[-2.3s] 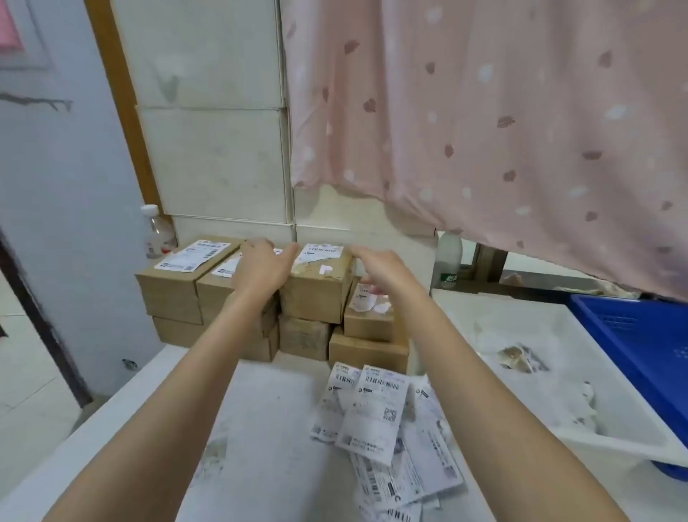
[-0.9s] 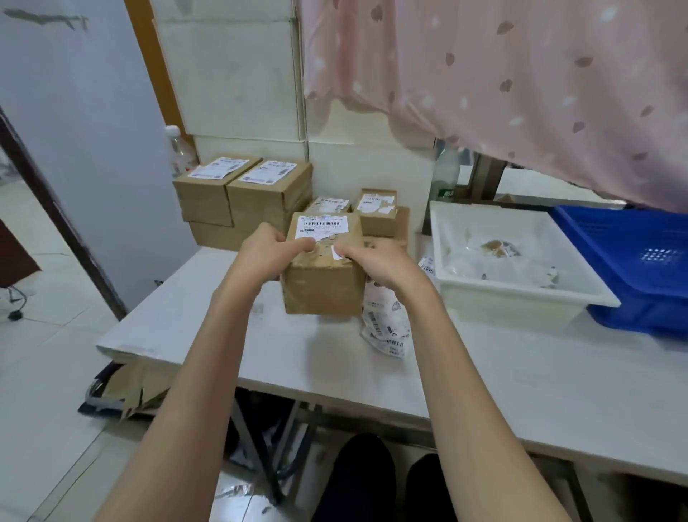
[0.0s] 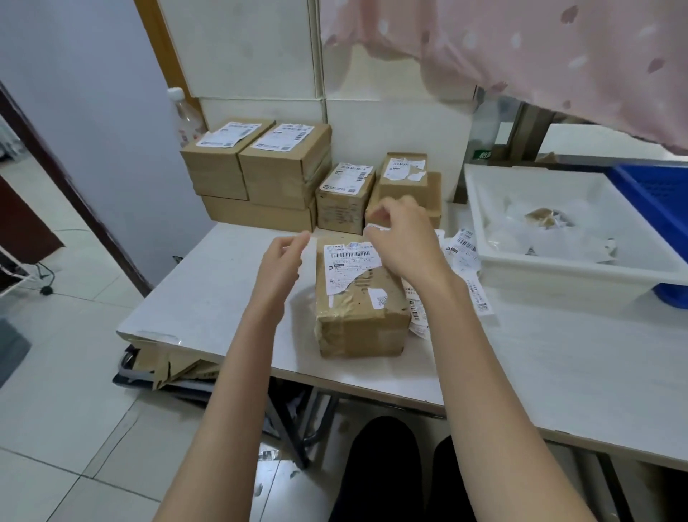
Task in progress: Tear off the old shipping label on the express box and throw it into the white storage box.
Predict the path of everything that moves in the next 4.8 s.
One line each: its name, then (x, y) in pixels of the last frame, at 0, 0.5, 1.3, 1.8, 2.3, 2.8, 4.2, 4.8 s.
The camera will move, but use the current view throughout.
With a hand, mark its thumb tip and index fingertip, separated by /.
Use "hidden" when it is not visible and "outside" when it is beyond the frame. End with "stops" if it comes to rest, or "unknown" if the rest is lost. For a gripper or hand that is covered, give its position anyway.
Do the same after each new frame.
torn white shipping label: (349, 264) (339, 269) (345, 276) stops
left hand: (308, 232)/(307, 242) (323, 239)/(345, 248) (329, 237)/(347, 255) (329, 239)/(336, 264) (329, 238)/(334, 267) (328, 239)/(325, 270) (327, 238)/(343, 261) (328, 239)/(329, 270)
right hand: (370, 227)/(365, 219) (331, 240)/(321, 244) (332, 238)/(333, 244) (346, 248)/(335, 237) (352, 245)/(342, 247) (353, 244)/(351, 247) (336, 252)/(331, 253) (355, 242)/(357, 251)

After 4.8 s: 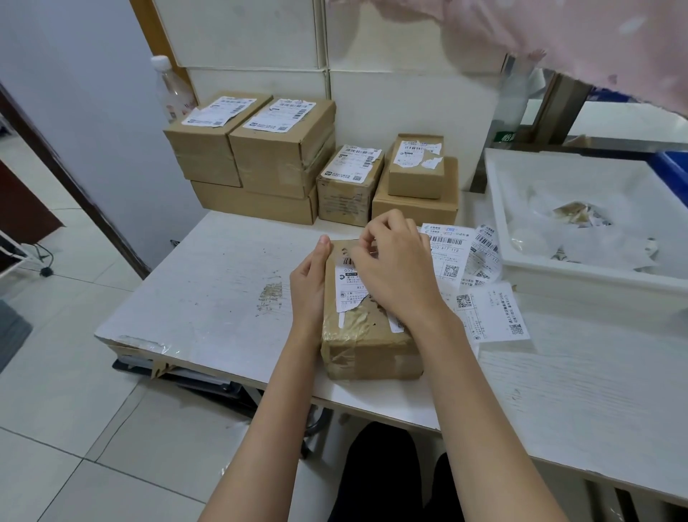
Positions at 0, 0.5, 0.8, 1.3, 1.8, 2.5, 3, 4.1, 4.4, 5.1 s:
left hand: (329, 238)/(329, 274) (331, 237)/(332, 275) (331, 238)/(333, 276) (335, 236)/(345, 278) (333, 237)/(343, 273) (334, 237)/(353, 272) (332, 237)/(346, 272) (332, 238)/(340, 277) stops
right hand: (360, 243)/(361, 253) (378, 247)/(374, 249) (387, 241)/(372, 235) (394, 245)/(379, 248) (399, 246)/(387, 244) (397, 246)/(384, 245) (402, 249)/(383, 246) (387, 245)/(376, 245) (398, 245)/(379, 241) (399, 246)/(382, 243)

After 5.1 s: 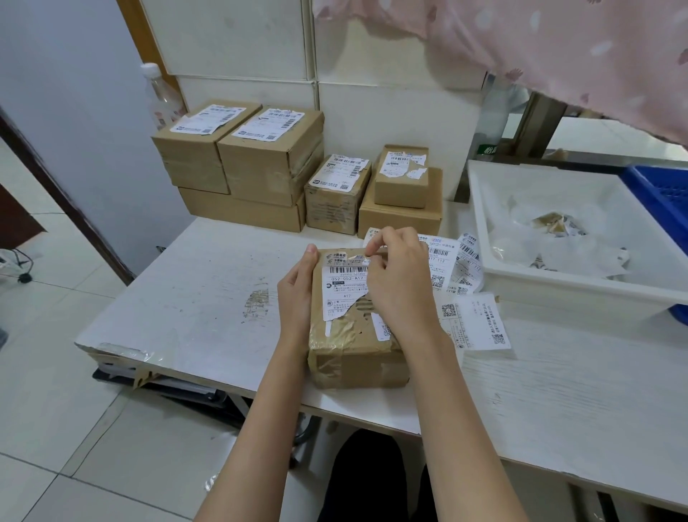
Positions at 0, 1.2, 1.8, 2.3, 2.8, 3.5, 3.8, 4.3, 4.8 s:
right hand: (384, 254)/(367, 251) (373, 252)/(364, 248) (378, 255)/(362, 253) (375, 251)/(361, 251) (375, 254)/(361, 245) (377, 253)/(363, 244) (372, 252)/(362, 254) (386, 254)/(379, 254) (372, 257)/(381, 235)

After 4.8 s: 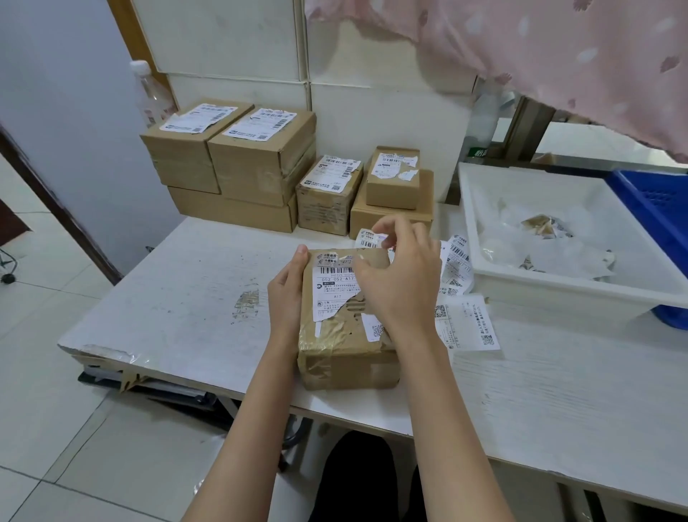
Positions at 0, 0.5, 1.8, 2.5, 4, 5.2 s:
left hand: (309, 246)/(323, 278) (310, 244)/(326, 275) (309, 244)/(322, 265) (309, 246)/(316, 277) (309, 246)/(304, 282) (306, 246)/(313, 275)
right hand: (362, 257)/(371, 236) (361, 256)/(376, 237) (332, 262)/(309, 243) (318, 260)/(327, 274) (326, 271)/(327, 281) (307, 309)/(321, 304)

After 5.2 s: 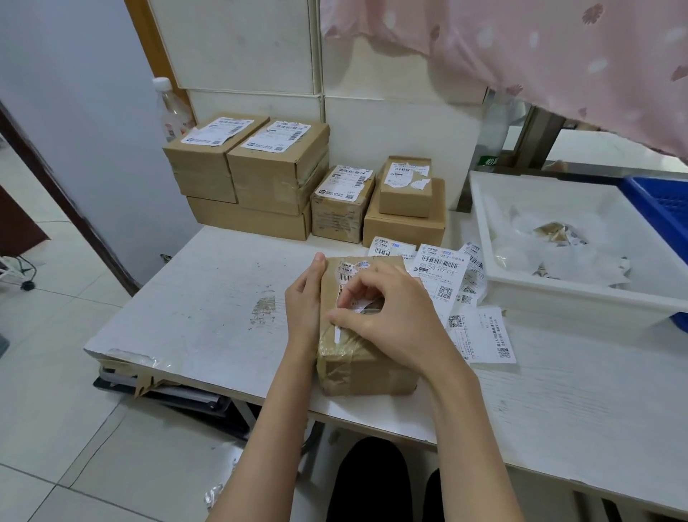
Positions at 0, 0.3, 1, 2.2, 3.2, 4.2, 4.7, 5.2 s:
torn white shipping label: (349, 284) (350, 283) (350, 282) (353, 279) (357, 283) (362, 281) stops
right hand: (326, 315)/(340, 310) (337, 313)/(338, 310) (342, 301)/(349, 306) (356, 279)/(362, 290) (367, 261)/(363, 286) (380, 260)/(383, 271) (393, 278)/(371, 266) (387, 269)/(386, 248)

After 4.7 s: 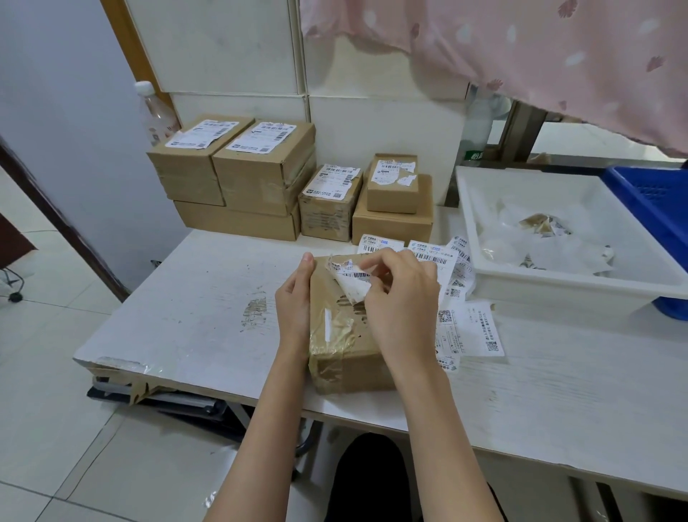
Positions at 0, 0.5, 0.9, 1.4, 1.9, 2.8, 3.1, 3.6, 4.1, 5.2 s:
torn white shipping label: (350, 279) (351, 279) (352, 278) (351, 276) (348, 277) (360, 273) (352, 280) (367, 272) (367, 269) (359, 257)
left hand: (312, 253)/(318, 284) (312, 254)/(320, 280) (311, 254)/(324, 282) (311, 254)/(318, 285) (312, 253)/(323, 278) (310, 253)/(313, 288) (311, 253)/(320, 284) (312, 253)/(324, 286) (312, 254)/(321, 287) (318, 253)/(333, 254)
right hand: (381, 275)/(359, 264) (375, 265)/(372, 244) (374, 280)/(372, 261) (374, 275)/(377, 257) (359, 271)/(363, 246) (365, 279)/(367, 277) (329, 277)/(355, 280) (363, 267)/(373, 263) (357, 271)/(374, 254) (345, 271)/(361, 273)

